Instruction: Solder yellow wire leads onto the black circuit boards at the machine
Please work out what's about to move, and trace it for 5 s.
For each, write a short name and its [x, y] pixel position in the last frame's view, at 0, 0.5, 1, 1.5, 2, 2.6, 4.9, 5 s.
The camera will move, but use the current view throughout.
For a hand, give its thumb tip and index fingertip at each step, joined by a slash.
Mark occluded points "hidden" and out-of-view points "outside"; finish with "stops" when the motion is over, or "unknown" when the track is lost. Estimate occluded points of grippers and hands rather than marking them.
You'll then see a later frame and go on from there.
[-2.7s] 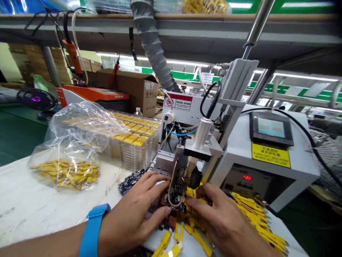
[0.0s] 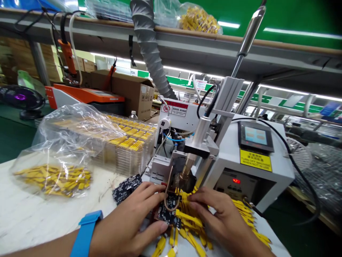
left hand: [164, 224]/[173, 199] [164, 223]/[175, 200] [165, 222]/[182, 204] [163, 222]/[181, 205] [162, 223]/[173, 196] [164, 222]/[175, 197] [123, 183]/[142, 180] [117, 187]/[144, 182]
right hand: [194, 202]/[188, 208] [195, 211]/[180, 207] [195, 208]/[180, 205] [196, 208]/[180, 203] [196, 207]/[182, 207] [197, 209]/[182, 208] unknown

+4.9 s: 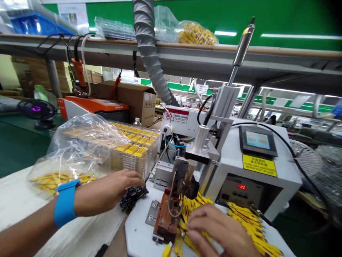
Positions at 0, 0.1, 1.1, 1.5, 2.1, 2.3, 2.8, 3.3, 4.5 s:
black circuit board panel: hidden hidden [169, 217] [175, 219] [176, 210] stops
yellow wire lead: hidden hidden [196, 206] [189, 209] [190, 211] [190, 213] stops
left hand: [128, 189]/[146, 186] [123, 193]/[148, 188] [169, 230]/[181, 208] [165, 218]/[179, 204] [170, 215]/[178, 203] [171, 214]/[181, 205] [172, 217]/[182, 207] [170, 218]/[185, 207] [164, 221]/[184, 208]

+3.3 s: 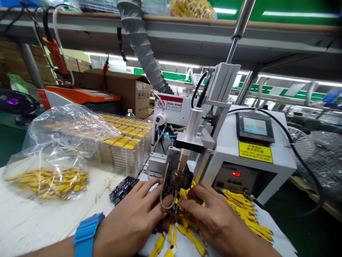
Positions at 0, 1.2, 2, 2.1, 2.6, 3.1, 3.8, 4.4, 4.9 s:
left hand: [163, 210]/[178, 198] [157, 214]/[178, 199] [163, 208]/[177, 204] [163, 209]/[177, 204] [161, 209]/[171, 191] [162, 209]/[171, 196] [159, 212]/[170, 197] [164, 209]/[177, 203] [161, 209]/[177, 203]

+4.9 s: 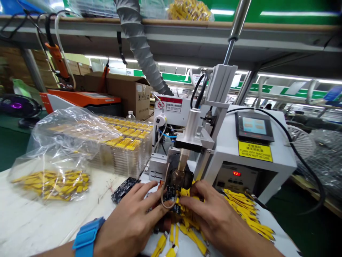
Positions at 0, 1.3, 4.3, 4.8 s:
left hand: [162, 208]/[178, 202] [162, 210]/[171, 200] [275, 141]/[267, 128] [322, 202]/[310, 180]

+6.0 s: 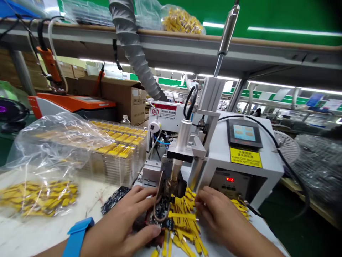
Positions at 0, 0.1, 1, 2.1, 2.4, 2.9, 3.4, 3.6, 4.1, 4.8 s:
yellow wire lead: [182, 216] [182, 216] [182, 216] [182, 216] [182, 216] [182, 216] [182, 216] [182, 216] [178, 224] hidden
yellow wire lead: hidden hidden [197, 198] [178, 201] [179, 201] [178, 202] [178, 202] [178, 201] [179, 202] hidden
left hand: [157, 228]/[164, 202] [156, 236]/[164, 203] [132, 230]/[145, 239] [152, 236]/[163, 208] [154, 235]/[164, 209] [154, 237]/[164, 208] [153, 236]/[161, 205] [153, 237]/[161, 206] [158, 237]/[163, 207] [93, 214]/[130, 192]
right hand: [200, 203]/[199, 211] [196, 210]/[199, 219] [191, 203]/[189, 209] [184, 216]/[172, 213] [184, 218]/[173, 215] [184, 216]/[174, 216] [184, 216]/[173, 215] [183, 216]/[172, 215] [176, 210]/[173, 215] [199, 206]/[193, 212]

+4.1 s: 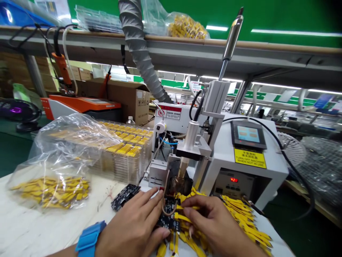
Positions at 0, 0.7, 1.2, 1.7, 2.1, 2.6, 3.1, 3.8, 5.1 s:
black circuit board panel: hidden [125, 198] [156, 216] [168, 217] stops
yellow wire lead: hidden hidden hidden [193, 211] [184, 205] [185, 209] [186, 211] stops
left hand: [166, 230]/[170, 203] [105, 207]/[138, 189] [154, 234]/[163, 197] [170, 236]/[175, 199] [160, 227]/[170, 205] [159, 226]/[169, 206] [161, 225]/[172, 206] [158, 226]/[171, 203] [159, 225]/[167, 203]
right hand: [183, 206]/[179, 211] [204, 204]/[198, 209] [204, 221]/[200, 222] [202, 213]/[198, 216] [189, 206]/[179, 208] [193, 213]/[178, 211] [194, 211]/[179, 211] [191, 212]/[178, 211] [245, 213]/[240, 219]

